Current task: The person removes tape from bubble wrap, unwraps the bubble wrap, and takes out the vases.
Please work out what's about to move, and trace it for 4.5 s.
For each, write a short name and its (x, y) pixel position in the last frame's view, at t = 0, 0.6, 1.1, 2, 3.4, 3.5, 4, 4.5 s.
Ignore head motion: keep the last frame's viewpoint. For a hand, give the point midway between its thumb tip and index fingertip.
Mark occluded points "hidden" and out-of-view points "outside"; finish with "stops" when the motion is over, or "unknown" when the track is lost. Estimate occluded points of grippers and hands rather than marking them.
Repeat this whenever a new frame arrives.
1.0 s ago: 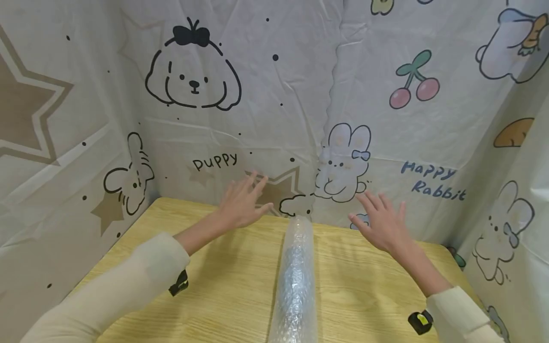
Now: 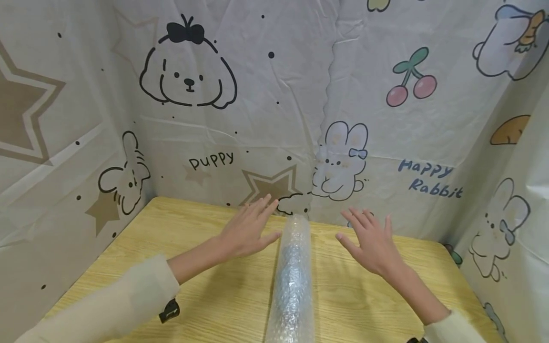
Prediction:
left hand: (273, 214) (280, 232) (287, 249) (296, 271) (294, 277) unknown

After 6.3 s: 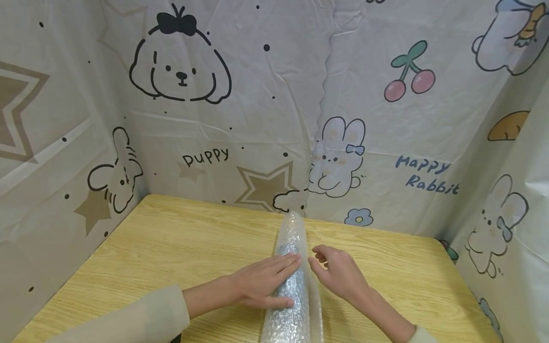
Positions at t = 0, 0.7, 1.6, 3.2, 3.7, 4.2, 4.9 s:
right hand: (304, 252) (294, 236) (292, 238) (322, 248) (324, 255) (324, 251) (297, 261)

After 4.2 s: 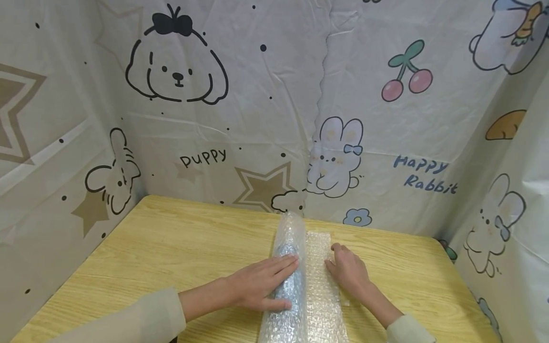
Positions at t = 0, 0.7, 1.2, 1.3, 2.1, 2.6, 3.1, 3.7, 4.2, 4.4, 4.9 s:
clear bubble wrap sheet: (301, 284) (299, 284) (295, 284) (294, 284) (291, 284) (289, 284) (285, 282) (282, 284) stops
light blue ceramic vase: (287, 279) (287, 279) (285, 279) (285, 279) (277, 279) (272, 280) (265, 279) (259, 280) stops
right hand: (322, 252) (296, 262) (288, 273) (286, 273) (274, 271) (265, 271) (252, 271) (237, 268) (256, 264) (271, 268) (290, 298)

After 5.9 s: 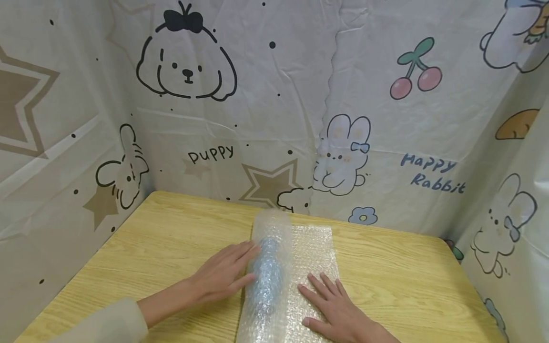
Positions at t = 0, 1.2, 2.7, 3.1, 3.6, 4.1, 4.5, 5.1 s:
clear bubble wrap sheet: (287, 280) (287, 280) (288, 279) (286, 279) (283, 279) (278, 279) (273, 278) (266, 278)
left hand: (253, 257) (291, 258) (273, 237) (261, 234) (238, 231) (226, 238) (213, 244) (201, 243)

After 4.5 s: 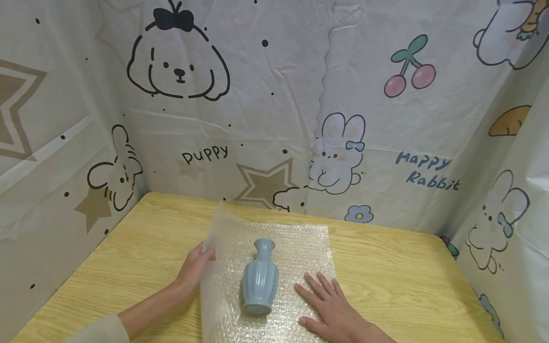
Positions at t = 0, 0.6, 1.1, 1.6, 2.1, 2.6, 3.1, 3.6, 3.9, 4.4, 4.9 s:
left hand: (208, 245) (197, 244) (203, 245) (218, 245) (235, 246) (247, 247) (255, 253) (264, 258) (261, 264) (261, 268) (260, 273)

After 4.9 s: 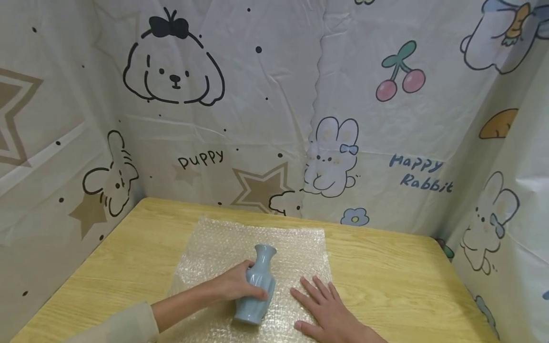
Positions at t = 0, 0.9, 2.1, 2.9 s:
light blue ceramic vase: (257, 285) (254, 274) (248, 212) (244, 208)
left hand: (256, 277) (254, 266) (246, 207) (241, 204)

